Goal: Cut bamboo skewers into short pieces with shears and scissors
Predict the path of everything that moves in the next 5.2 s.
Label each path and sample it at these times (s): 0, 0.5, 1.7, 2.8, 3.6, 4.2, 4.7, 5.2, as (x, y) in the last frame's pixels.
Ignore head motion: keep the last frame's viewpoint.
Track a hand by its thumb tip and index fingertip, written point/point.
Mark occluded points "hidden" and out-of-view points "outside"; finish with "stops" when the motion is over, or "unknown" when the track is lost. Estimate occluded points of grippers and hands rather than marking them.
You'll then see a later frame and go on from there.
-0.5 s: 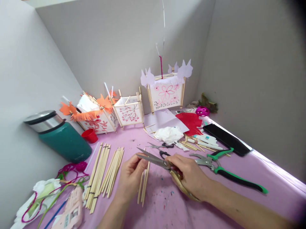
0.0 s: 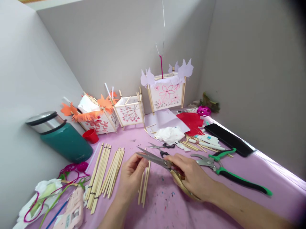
large gold-handled scissors: (172, 169) (172, 170) (172, 168) (174, 163) stops
short bamboo skewer: (142, 162) (143, 162) (140, 152) (137, 180) stops
left hand: (147, 157)/(149, 160) (148, 158)/(150, 161) (142, 151)/(143, 150) (147, 153)/(144, 169) (148, 154)/(150, 156) (147, 154)/(149, 153) (148, 155)/(149, 154) (147, 155)/(149, 150)
right hand: (172, 171)/(164, 164) (174, 172)/(164, 164) (172, 169)/(165, 164) (177, 162)/(169, 153) (177, 163)/(170, 155) (177, 162)/(169, 152) (177, 163)/(171, 155) (178, 164)/(171, 158)

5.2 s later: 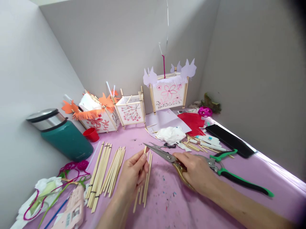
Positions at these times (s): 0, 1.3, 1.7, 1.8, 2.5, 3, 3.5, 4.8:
large gold-handled scissors: (175, 162) (176, 163) (175, 162) (175, 163) (175, 163) (175, 162) (177, 159) (191, 143)
short bamboo skewer: (140, 180) (140, 184) (139, 182) (139, 182) (140, 182) (139, 181) (144, 170) (156, 159)
left hand: (149, 155)/(150, 150) (149, 155)/(149, 151) (149, 155)/(149, 150) (149, 154)/(150, 150) (149, 154)/(150, 152) (148, 154)/(149, 151) (139, 149)/(139, 149) (156, 162)/(160, 164)
right hand: (180, 164)/(172, 158) (181, 164)/(173, 159) (179, 164)/(172, 161) (179, 165)/(172, 162) (182, 166)/(171, 154) (179, 165)/(172, 159) (174, 163)/(170, 157) (183, 147)/(184, 138)

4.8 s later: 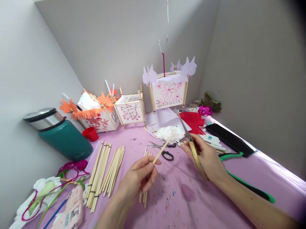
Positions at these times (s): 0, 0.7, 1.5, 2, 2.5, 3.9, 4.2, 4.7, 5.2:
large gold-handled scissors: (191, 142) (177, 159) (180, 153) (176, 161) (176, 160) (175, 163) stops
short bamboo skewer: (156, 159) (151, 157) (160, 157) (154, 168) (153, 179) (139, 186) (138, 185) (142, 186) (142, 186)
left hand: (155, 162)/(159, 164) (157, 158)/(155, 164) (166, 166)/(162, 171) (156, 155)/(155, 157) (155, 158)/(149, 147) (150, 155)/(151, 151) (150, 155)/(151, 151) (151, 156)/(152, 151) (152, 156)/(153, 152)
right hand: (183, 146)/(184, 137) (185, 162)/(177, 147) (185, 154)/(179, 147) (179, 163)/(172, 157) (178, 162)/(171, 154) (178, 165)/(172, 162) (178, 165)/(176, 167) (178, 165)/(170, 155) (177, 164)/(171, 158)

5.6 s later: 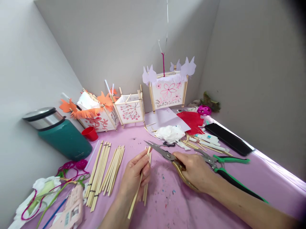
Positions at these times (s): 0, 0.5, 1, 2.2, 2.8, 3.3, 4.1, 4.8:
right hand: (175, 162)/(173, 163) (177, 163)/(168, 151) (176, 164)/(169, 154) (176, 165)/(170, 159) (176, 166)/(168, 153) (176, 166)/(168, 152) (176, 161)/(171, 161) (178, 166)/(170, 157)

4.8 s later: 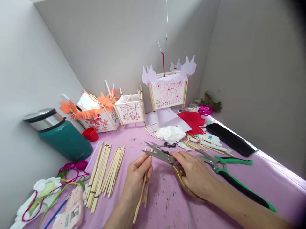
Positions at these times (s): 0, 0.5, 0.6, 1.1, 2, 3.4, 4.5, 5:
large gold-handled scissors: (175, 163) (174, 162) (174, 162) (174, 162) (174, 162) (174, 159) (181, 154) (174, 166)
short bamboo skewer: (142, 187) (142, 188) (142, 187) (142, 188) (143, 184) (144, 177) stops
left hand: (153, 157)/(156, 153) (153, 156)/(156, 152) (153, 157)/(156, 152) (152, 157)/(153, 151) (149, 154)/(150, 149) (143, 161)/(145, 158) (148, 153)/(147, 150) (144, 152)/(143, 150)
right hand: (178, 167)/(170, 158) (177, 166)/(169, 155) (177, 166)/(169, 155) (177, 164)/(173, 163) (177, 164)/(169, 158) (177, 162)/(170, 157) (186, 160)/(178, 147) (184, 175)/(178, 170)

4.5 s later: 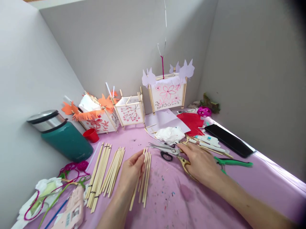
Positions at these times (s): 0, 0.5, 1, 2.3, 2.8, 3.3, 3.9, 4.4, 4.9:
large gold-handled scissors: (180, 155) (173, 167) (177, 170) (177, 170) (175, 169) (183, 140) (171, 164) (170, 166) (171, 163)
small black-handled scissors: (162, 149) (162, 149) (162, 148) (194, 120) (192, 123) stops
short bamboo skewer: (138, 179) (136, 179) hidden (137, 176) (137, 177) (139, 179) (142, 188) (145, 184) (145, 187)
right hand: (185, 161)/(177, 148) (183, 176)/(177, 170) (169, 156)/(170, 157) (197, 125)/(197, 126) (187, 181)/(179, 174) (181, 151)/(175, 147) (176, 172)/(170, 161) (171, 176)/(169, 163) (171, 174)/(171, 161)

